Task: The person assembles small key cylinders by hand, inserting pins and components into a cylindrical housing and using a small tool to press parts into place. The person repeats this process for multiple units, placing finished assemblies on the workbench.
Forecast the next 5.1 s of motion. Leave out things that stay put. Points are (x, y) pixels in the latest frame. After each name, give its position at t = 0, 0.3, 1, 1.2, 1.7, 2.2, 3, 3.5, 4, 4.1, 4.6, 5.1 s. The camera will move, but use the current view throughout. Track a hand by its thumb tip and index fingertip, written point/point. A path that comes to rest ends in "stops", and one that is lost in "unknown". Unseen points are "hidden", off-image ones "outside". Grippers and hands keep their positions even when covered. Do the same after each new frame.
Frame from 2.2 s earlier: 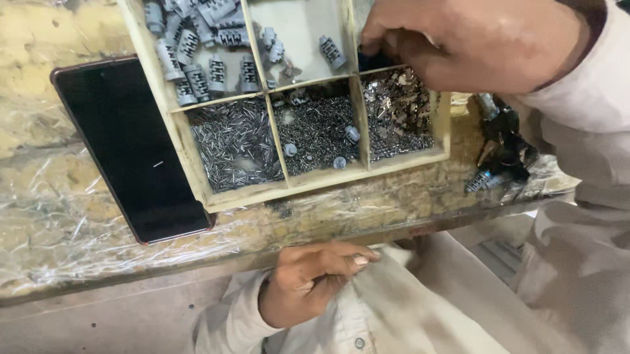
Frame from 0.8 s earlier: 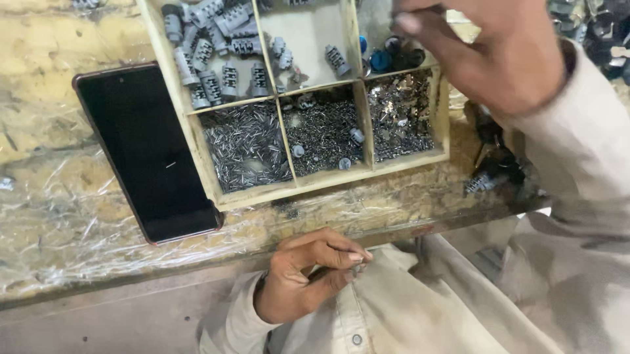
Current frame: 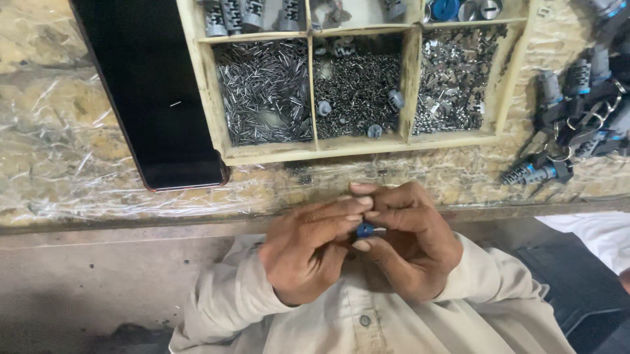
grey lock cylinder: (358, 234) (353, 251) (342, 242) (341, 238) (347, 236) (346, 234) (376, 150) hidden hidden hidden hidden hidden
blue cylinder cap: (365, 230) (359, 250) (352, 243) (351, 239) (357, 237) (352, 231) (399, 130) hidden hidden hidden hidden hidden
black keys with lock cylinder: hidden hidden hidden (600, 127) (558, 150) (418, 223) (415, 77) hidden hidden hidden hidden hidden
small metal shutter assembly: hidden hidden hidden hidden hidden hidden hidden hidden hidden hidden (345, 267) (320, 309)
left hand: (340, 232)/(349, 212) (354, 251)/(339, 213) (352, 252)/(351, 230) (354, 247)/(352, 226) (358, 241)/(358, 222) (343, 236)/(346, 219) (357, 274)/(284, 173) (343, 261)/(331, 216) (349, 251)/(338, 210) (350, 252)/(341, 210) (342, 274)/(342, 261) (309, 304)/(314, 297)
right hand: (374, 240)/(385, 218) (375, 255)/(380, 247) (537, 170)/(537, 134) (533, 157)/(568, 138) (564, 179)/(606, 163) (393, 249)/(400, 214) (429, 126)/(411, 82) (413, 195)/(411, 174) (393, 196)/(397, 180) (385, 205)/(389, 179) (379, 245)/(377, 210) (336, 217)/(305, 194)

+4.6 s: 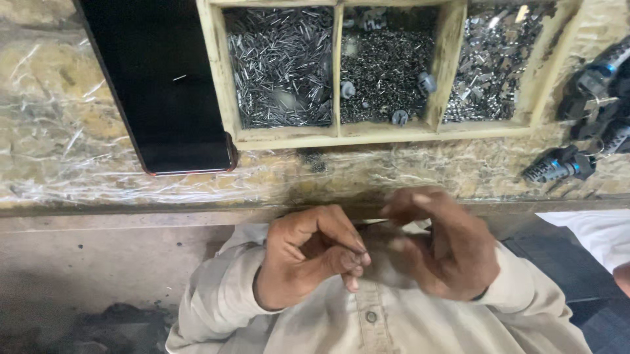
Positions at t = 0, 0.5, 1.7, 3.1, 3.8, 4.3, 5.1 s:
small metal shutter assembly: (358, 260) (333, 302) (336, 244) (354, 250) (361, 225) (350, 219) (368, 224)
left hand: (356, 266)/(355, 253) (322, 297)/(326, 290) (330, 241)/(328, 233) (350, 244)/(352, 235) (356, 234)/(360, 220) (340, 226)/(345, 220) (361, 229)/(361, 221)
right hand: (392, 236)/(393, 201) (346, 206)/(316, 182) (362, 177)/(367, 171) (356, 238)/(344, 206) (354, 136)/(335, 112) (368, 220)/(377, 214) (383, 215)/(394, 211)

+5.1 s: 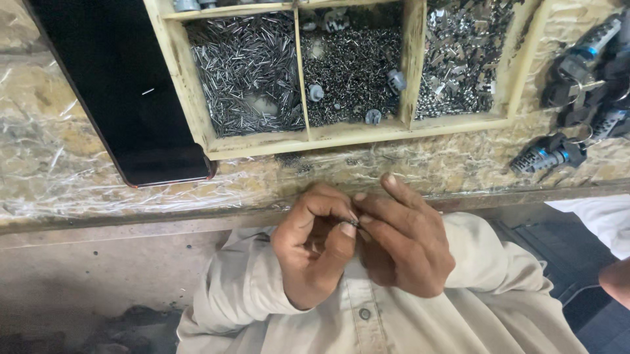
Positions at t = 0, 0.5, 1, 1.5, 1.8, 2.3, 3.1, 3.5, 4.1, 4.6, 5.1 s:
small metal shutter assembly: (353, 222) (357, 222) (346, 213) (327, 231) (327, 235) (354, 239) (355, 243) hidden hidden hidden hidden
grey lock cylinder: hidden hidden hidden (313, 124) (354, 244) (368, 234) (360, 246) (341, 240) (350, 226) (355, 238) (353, 233)
left hand: (348, 227)/(347, 220) (348, 228)/(351, 218) (335, 216)/(337, 206) (322, 235)/(322, 223) (323, 238)/(327, 234) (340, 245)/(341, 238) (347, 251)/(344, 237) (347, 240)/(343, 221) (327, 223)/(336, 214) (348, 231)/(309, 249) (343, 243)/(333, 255)
right hand: (367, 213)/(377, 209) (372, 234)/(380, 215) (241, 6)/outside (331, 162)/(327, 127) (363, 247)/(358, 215) (380, 232)/(378, 210) (382, 245)/(382, 238) (390, 226)/(379, 176) (350, 226)/(364, 218) (377, 234)/(382, 225) (373, 241)/(374, 226)

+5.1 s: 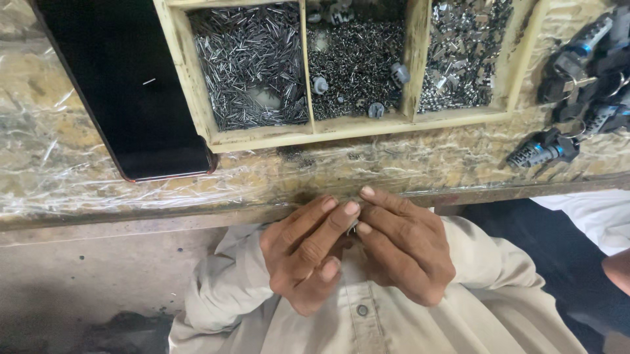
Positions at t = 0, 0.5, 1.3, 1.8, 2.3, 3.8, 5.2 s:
grey lock cylinder: (353, 225) (363, 238) (359, 217) (335, 213) (352, 232) (336, 230) hidden
blue cylinder cap: hidden hidden hidden (377, 209) (358, 231) (347, 231) hidden
black keys with lock cylinder: hidden hidden hidden (574, 63) (574, 63) (623, 80) hidden
left hand: (344, 235)/(337, 245) (355, 233)/(358, 232) (353, 223)/(351, 218) (339, 217)/(337, 207) (337, 233)/(336, 222) (347, 233)/(351, 218) (359, 244)/(277, 157)
right hand: (373, 233)/(373, 219) (516, 38)/outside outside (390, 214)/(387, 185) (365, 236)/(370, 217) (608, 99)/outside (512, 26)/outside

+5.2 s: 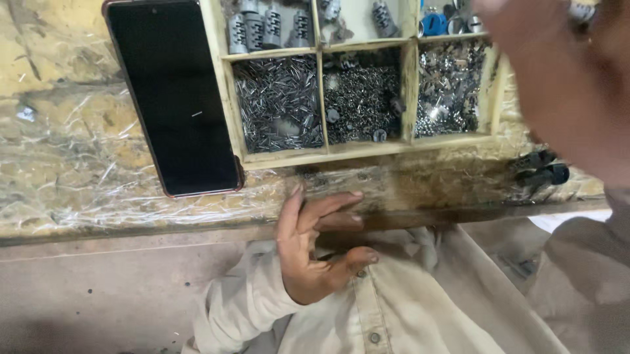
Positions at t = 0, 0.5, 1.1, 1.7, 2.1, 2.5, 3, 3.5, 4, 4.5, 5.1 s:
small metal shutter assembly: hidden hidden hidden hidden hidden (330, 270) (328, 267) (314, 259) (352, 252) (368, 255) (362, 248)
left hand: (371, 262)/(296, 180) (364, 261)/(314, 191) (372, 254)/(356, 217) (371, 253)/(356, 219) (386, 339)/(390, 307) (332, 271)/(324, 267) (328, 271)/(324, 262) (308, 261)/(310, 254) (343, 257)/(341, 251) (362, 261)/(355, 254) (353, 256)/(352, 246)
right hand: (481, 72)/outside (464, 131)/(453, 117) (472, 118)/(485, 111) (495, 130)/(494, 124) (404, 330)/(394, 319) (366, 206)/(355, 184) (374, 233)/(368, 213) (354, 200)/(351, 189) (376, 256)/(375, 249) (406, 252)/(384, 246) (363, 254)/(349, 229)

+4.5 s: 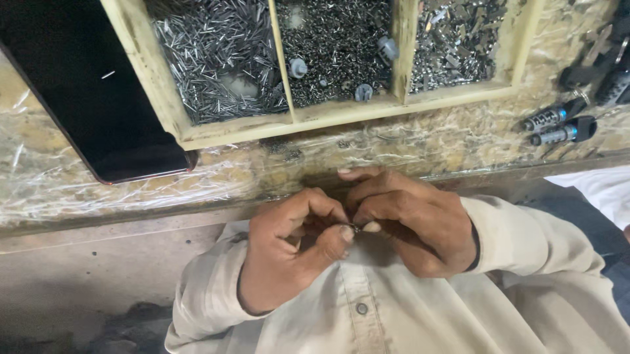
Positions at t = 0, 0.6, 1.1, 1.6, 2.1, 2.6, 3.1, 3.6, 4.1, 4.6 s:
small metal shutter assembly: (355, 228) (347, 223) (347, 209) (337, 207) (334, 216) (350, 223) (352, 215) (349, 212) (331, 207) (329, 202)
left hand: (348, 236)/(341, 227) (337, 232)/(336, 222) (342, 218)/(340, 206) (327, 210)/(326, 199) (326, 217)/(327, 211) (344, 225)/(343, 215) (345, 219)/(348, 208) (339, 218)/(340, 209) (324, 213)/(330, 204) (321, 207)/(327, 201)
right hand: (398, 222)/(373, 219) (347, 237)/(327, 211) (339, 107)/(311, 86) (291, 143)/(282, 118) (349, 215)/(371, 208) (368, 215)/(378, 214) (361, 215)/(372, 207) (375, 213)/(378, 196) outside outside

